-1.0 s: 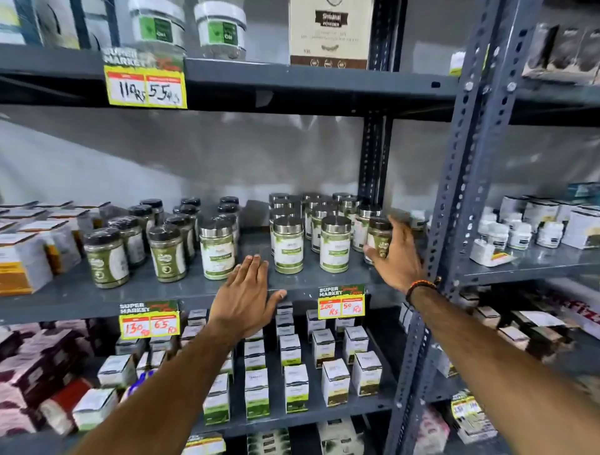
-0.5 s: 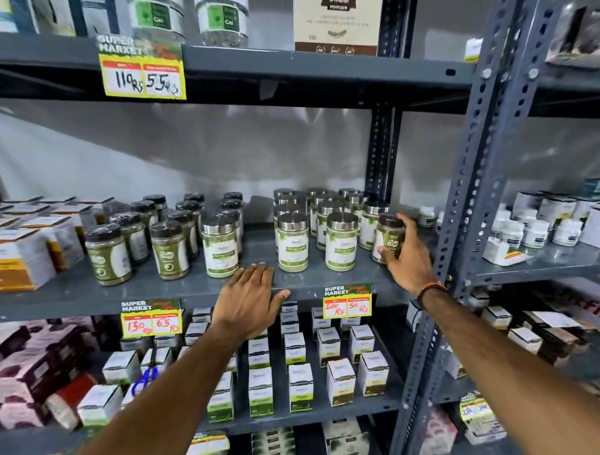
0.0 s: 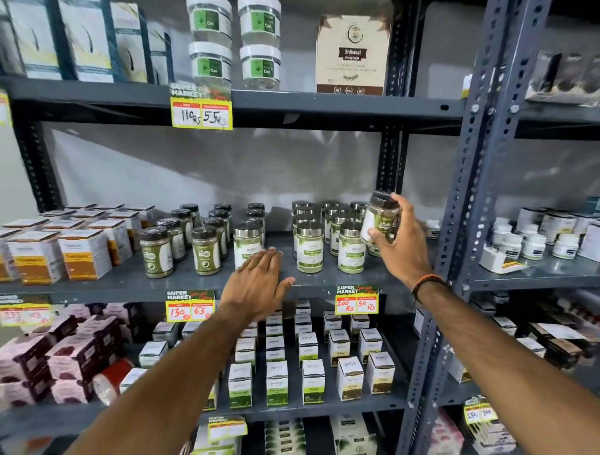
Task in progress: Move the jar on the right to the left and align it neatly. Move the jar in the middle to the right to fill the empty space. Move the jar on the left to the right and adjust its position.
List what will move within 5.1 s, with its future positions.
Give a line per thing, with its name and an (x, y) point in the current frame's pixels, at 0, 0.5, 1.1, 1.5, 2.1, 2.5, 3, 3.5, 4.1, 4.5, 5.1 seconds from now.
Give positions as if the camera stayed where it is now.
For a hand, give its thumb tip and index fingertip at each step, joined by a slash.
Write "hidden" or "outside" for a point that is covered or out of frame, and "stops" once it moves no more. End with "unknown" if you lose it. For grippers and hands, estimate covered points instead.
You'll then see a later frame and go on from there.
olive-green label jar with dark lid: (381, 223) (242, 252) (221, 260) stops
white and green label jar with silver lid: (247, 244) (247, 244) (247, 244) (247, 244) (249, 247) (266, 235) (377, 221) (398, 254) (396, 248) stops
left hand: (292, 275)/(278, 248) (163, 273)/(149, 250) (142, 287)/(132, 272) (143, 286)/(135, 273) (143, 286)/(135, 270) (141, 278)/(126, 257) (274, 253)/(255, 222) (302, 282)/(284, 266) (301, 283)/(282, 271) (300, 283)/(282, 270) (303, 281)/(283, 258)
right hand: (372, 232)/(393, 196) (234, 266)/(249, 221) (211, 273)/(231, 231) (224, 260)/(245, 229) (239, 259)/(255, 222) (257, 244)/(278, 208) (367, 228)/(393, 191) (390, 260)/(409, 229) (380, 268)/(398, 259) (379, 266)/(395, 260) (386, 265)/(403, 253)

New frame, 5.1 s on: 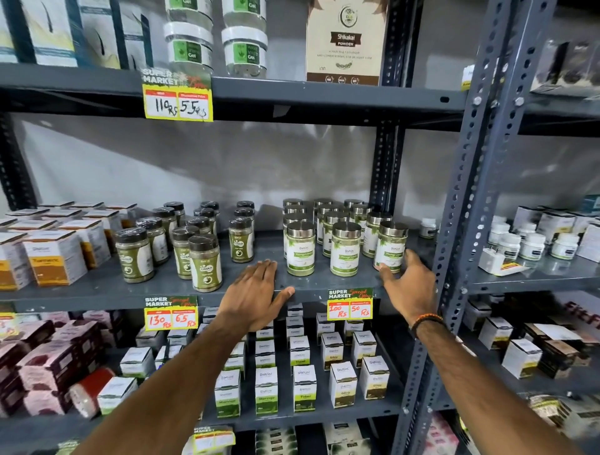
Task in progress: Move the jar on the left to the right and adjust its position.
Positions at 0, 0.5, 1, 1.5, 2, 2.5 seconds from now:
olive-green label jar with dark lid: (204, 263) (204, 263) (204, 262) (222, 255) (234, 250) (238, 250)
left hand: (292, 286)/(272, 261) (193, 259)/(174, 224) (119, 286)/(97, 259) (125, 291)/(110, 279) stops
right hand: (380, 267)/(399, 254) (244, 267)/(265, 240) (189, 285)/(235, 248) (206, 277)/(227, 264) (216, 271)/(239, 268) (222, 272)/(242, 269)

